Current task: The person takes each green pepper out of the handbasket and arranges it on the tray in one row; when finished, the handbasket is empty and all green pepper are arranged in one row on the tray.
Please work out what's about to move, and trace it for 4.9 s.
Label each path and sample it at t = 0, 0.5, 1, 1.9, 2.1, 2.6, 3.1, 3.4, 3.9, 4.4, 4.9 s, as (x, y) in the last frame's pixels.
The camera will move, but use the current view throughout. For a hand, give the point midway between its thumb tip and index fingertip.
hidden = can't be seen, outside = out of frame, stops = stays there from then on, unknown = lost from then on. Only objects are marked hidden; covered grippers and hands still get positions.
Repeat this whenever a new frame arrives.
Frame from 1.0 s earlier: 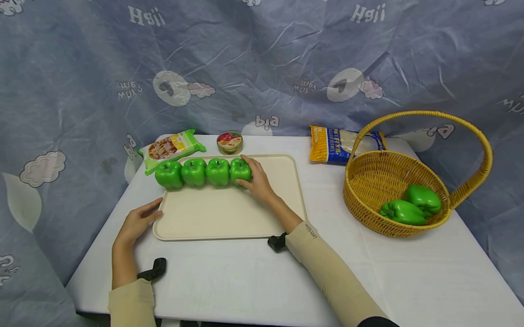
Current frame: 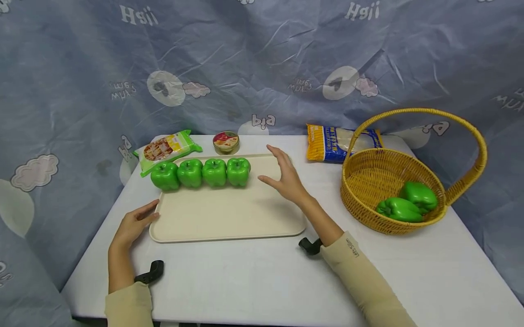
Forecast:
green bell pepper: (400, 210) (400, 210) (400, 210) (396, 208) (395, 207) (396, 202) (390, 187) (371, 182) (311, 172) (281, 160) (268, 171)
right hand: (270, 161) (337, 174) (396, 195) (396, 201) (395, 204) (401, 198) (403, 188) (388, 188) (323, 174) (293, 159) (278, 167)

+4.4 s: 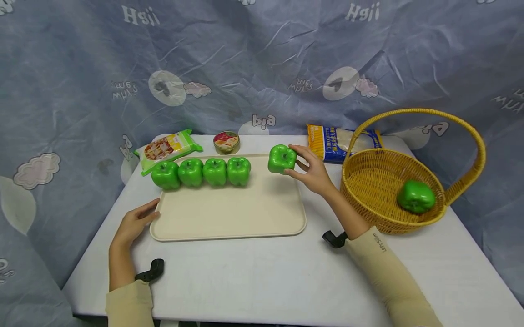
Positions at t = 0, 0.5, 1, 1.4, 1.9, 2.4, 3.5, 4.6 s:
green bell pepper: (282, 159) (268, 170) (262, 170) stops
right hand: (293, 159) (278, 167) (273, 166) (273, 165) (272, 166) (273, 166) (278, 165) (404, 171)

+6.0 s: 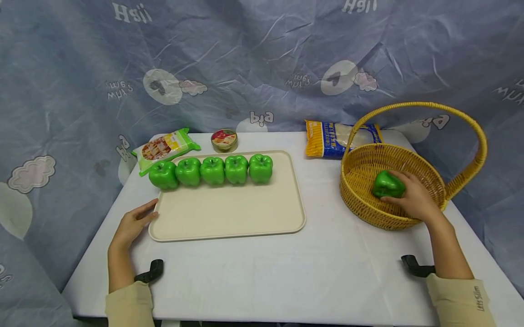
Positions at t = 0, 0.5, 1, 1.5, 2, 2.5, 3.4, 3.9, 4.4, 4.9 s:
green bell pepper: (388, 185) (385, 185) (385, 186) (385, 186) (383, 186) (382, 186) (388, 174) (351, 165) (304, 161) (290, 167)
right hand: (391, 184) (393, 185) (389, 185) (388, 185) (383, 185) (383, 186) (397, 173) (359, 163) (311, 156) (298, 159)

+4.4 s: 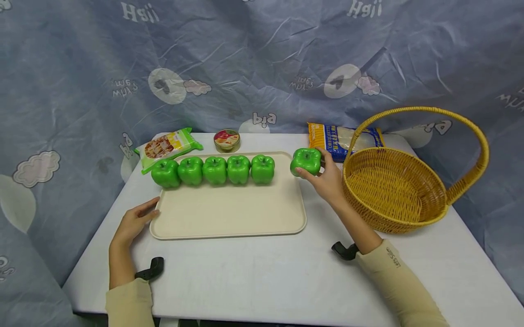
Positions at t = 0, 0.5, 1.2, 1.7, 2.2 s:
green bell pepper: (306, 163) (293, 168) (289, 171) stops
right hand: (314, 158) (300, 161) (296, 162) stops

